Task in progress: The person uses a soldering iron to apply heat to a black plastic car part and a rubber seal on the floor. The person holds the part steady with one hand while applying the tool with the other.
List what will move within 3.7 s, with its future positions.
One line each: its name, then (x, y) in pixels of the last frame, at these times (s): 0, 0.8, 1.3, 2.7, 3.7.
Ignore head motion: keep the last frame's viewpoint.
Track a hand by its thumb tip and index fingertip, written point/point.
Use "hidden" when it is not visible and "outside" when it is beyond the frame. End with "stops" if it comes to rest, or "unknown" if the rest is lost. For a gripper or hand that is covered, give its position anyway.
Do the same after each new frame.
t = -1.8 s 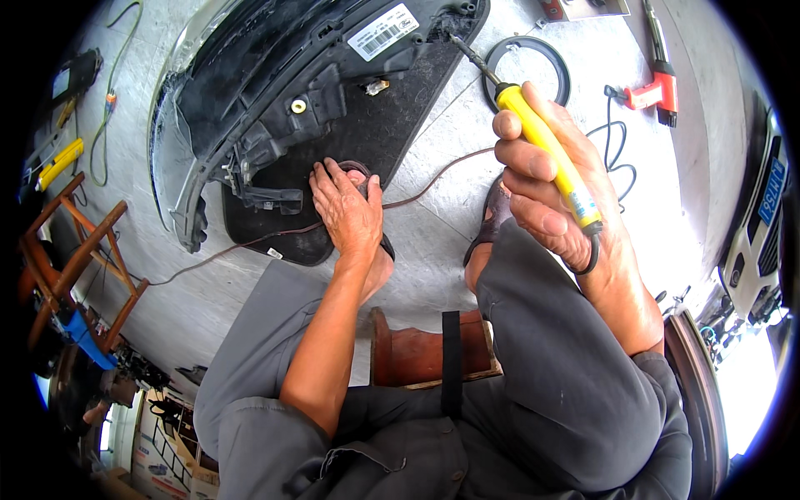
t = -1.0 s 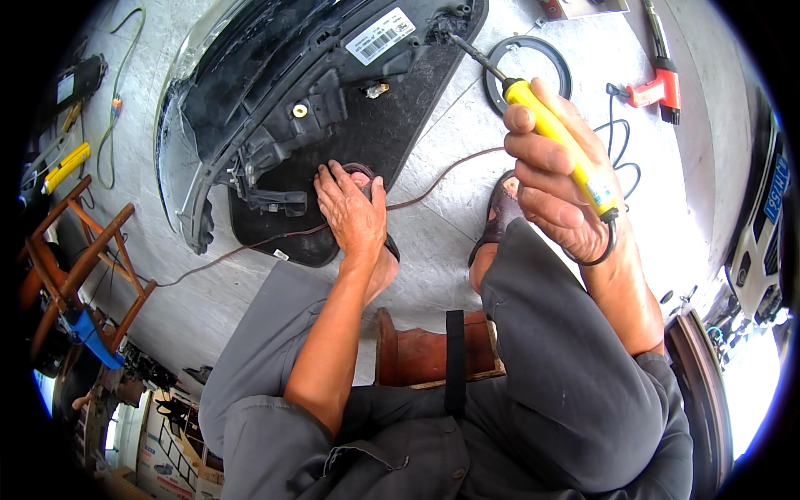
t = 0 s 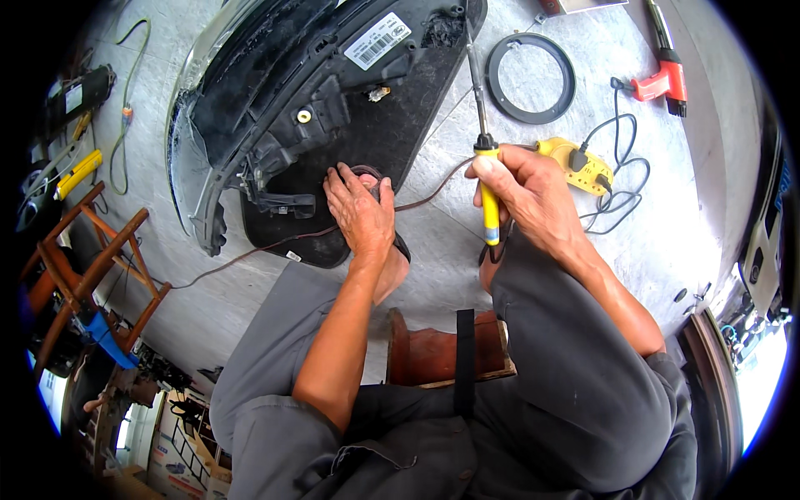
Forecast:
yellow-handled soldering iron: (486, 150) (461, 152) (463, 142) (459, 155) (493, 148)
right hand: (477, 159)/(483, 190) (449, 160)/(474, 178) (446, 155)/(476, 169) (444, 167)/(470, 184) (507, 134)/(483, 183)

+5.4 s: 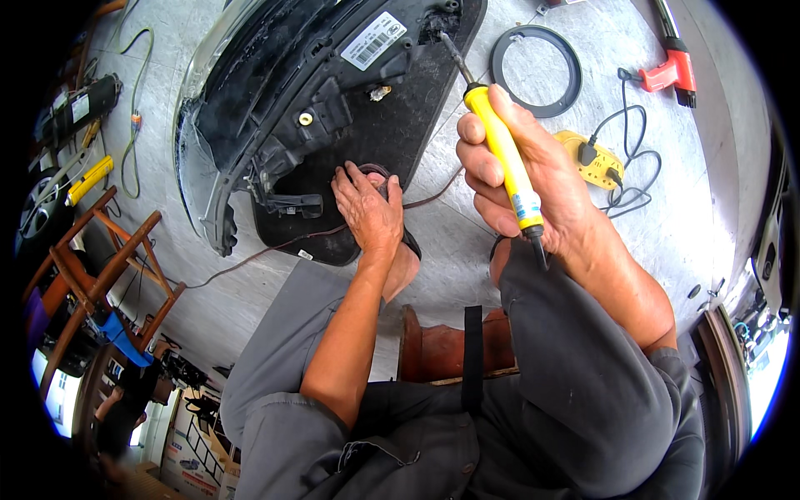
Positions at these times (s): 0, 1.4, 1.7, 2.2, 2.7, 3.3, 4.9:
yellow-handled soldering iron: (488, 117) (555, 179) (536, 162) (485, 134) (480, 141) stops
left hand: (394, 180)/(347, 163) (421, 42)/(439, 42) (432, 73)/(433, 64) (397, 199)/(343, 177) (398, 199)/(344, 178) unknown
right hand: (504, 84)/(469, 131) (552, 186)/(539, 213) (526, 179)/(539, 193) (476, 146)/(498, 154) (471, 155)/(493, 162) (468, 150)/(485, 152) (467, 157)/(487, 160)

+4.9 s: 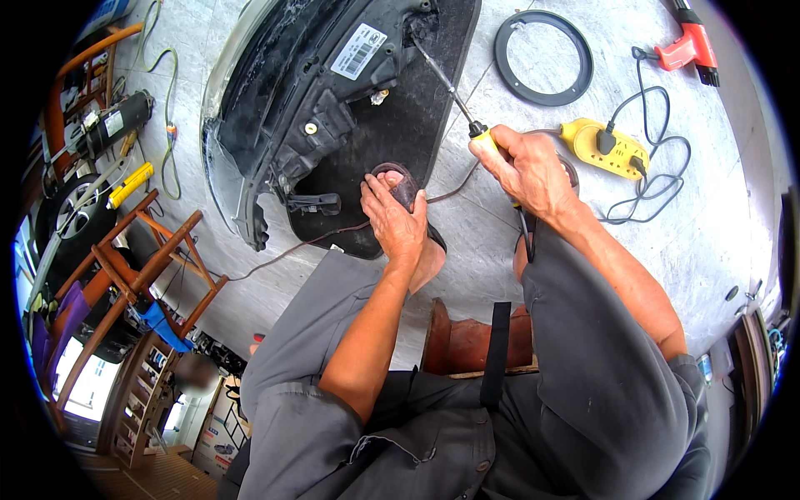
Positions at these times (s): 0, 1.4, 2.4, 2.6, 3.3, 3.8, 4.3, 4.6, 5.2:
yellow-handled soldering iron: (481, 135) (473, 127) (593, 72) (603, 66) (598, 66) (598, 57) (598, 42) stops
right hand: (473, 151)/(497, 153) (464, 141)/(489, 144) (596, 79)/(599, 73) (605, 74)/(609, 66) (600, 75)/(605, 69) (599, 64)/(612, 69) (603, 46)/(612, 47) stops

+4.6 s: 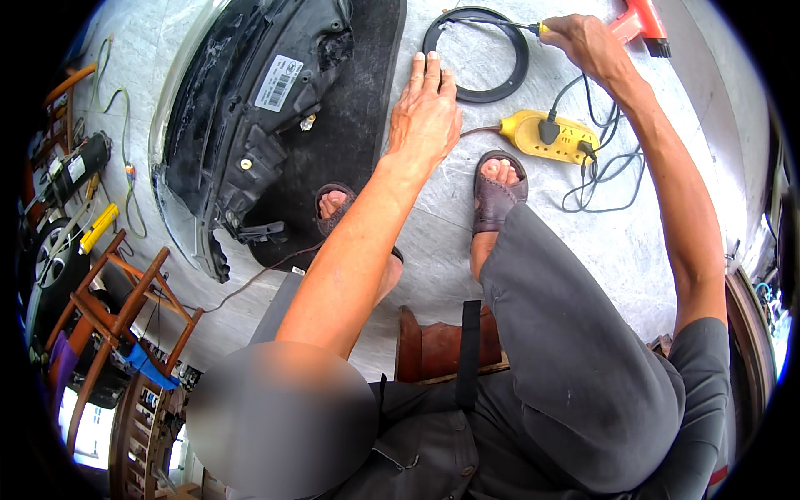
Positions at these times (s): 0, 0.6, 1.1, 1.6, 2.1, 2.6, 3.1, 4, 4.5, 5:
yellow-handled soldering iron: (542, 30) (537, 31) (517, 37) (539, 24) (533, 22) (536, 23) (536, 24) (536, 28) (535, 34) (534, 39)
right hand: (545, 34)/(547, 25) (541, 36)/(545, 30) (525, 42)/(539, 42) (547, 35)/(545, 21) (539, 36)/(554, 36) (541, 37)/(545, 28) (542, 38)/(548, 29) (544, 38)/(542, 24) (540, 42)/(540, 29) (534, 46)/(539, 38)

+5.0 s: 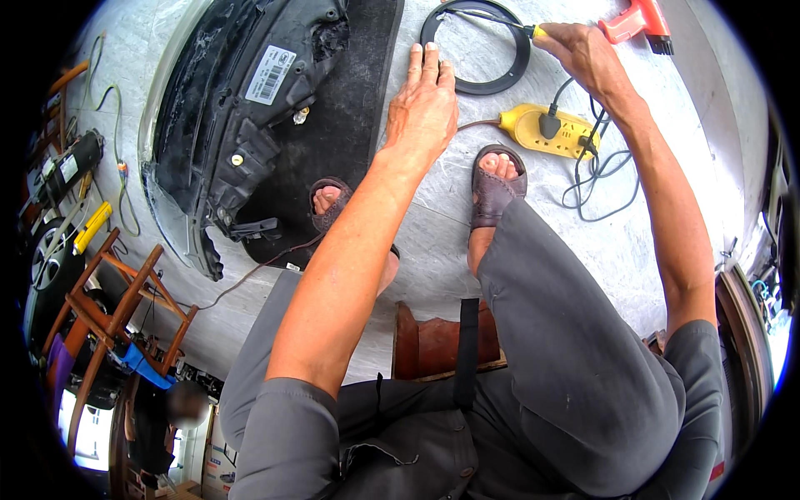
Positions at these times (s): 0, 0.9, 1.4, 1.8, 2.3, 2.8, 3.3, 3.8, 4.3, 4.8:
yellow-handled soldering iron: (538, 32) (537, 39) (532, 42) (532, 42) (534, 43) (539, 47) (533, 46) (530, 48) (532, 46) (535, 42)
right hand: (537, 39)/(542, 32) (536, 45)/(541, 38) (533, 48)/(539, 46) (533, 49)/(539, 47) (533, 48)/(540, 49) (538, 52)/(550, 56) (530, 52)/(548, 58) (526, 53)/(541, 57) (531, 54)/(540, 57) (536, 48)/(543, 49)

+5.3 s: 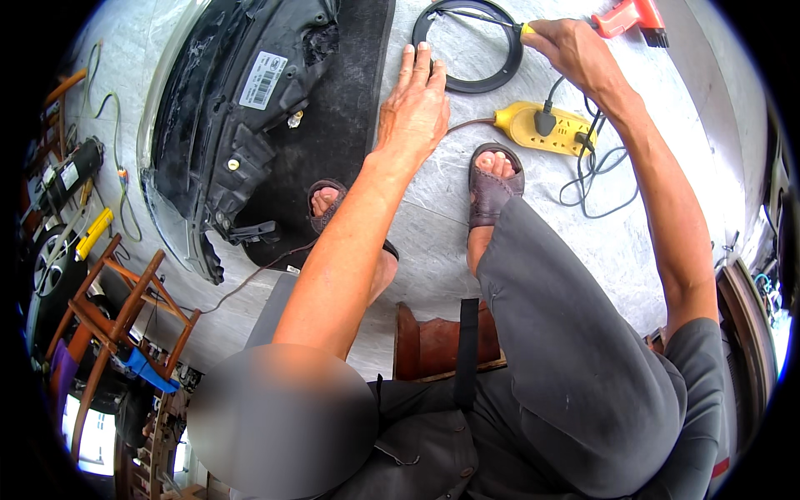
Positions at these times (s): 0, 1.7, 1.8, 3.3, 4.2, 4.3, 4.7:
yellow-handled soldering iron: (526, 30) (524, 26) (524, 27) (565, 92) hidden hidden hidden
left hand: (442, 97)/(439, 63) (443, 98)/(438, 64) (443, 98)/(438, 64) (381, 187)/(374, 155) (290, 432)/(248, 429) (282, 429)/(241, 428) (277, 423)/(237, 422)
right hand: (526, 36)/(532, 32) (531, 39)/(534, 28) (530, 38)/(533, 27) (567, 100)/(570, 103) (528, 58)/(541, 72) (500, 54)/(519, 69) (397, 65)/(438, 75)

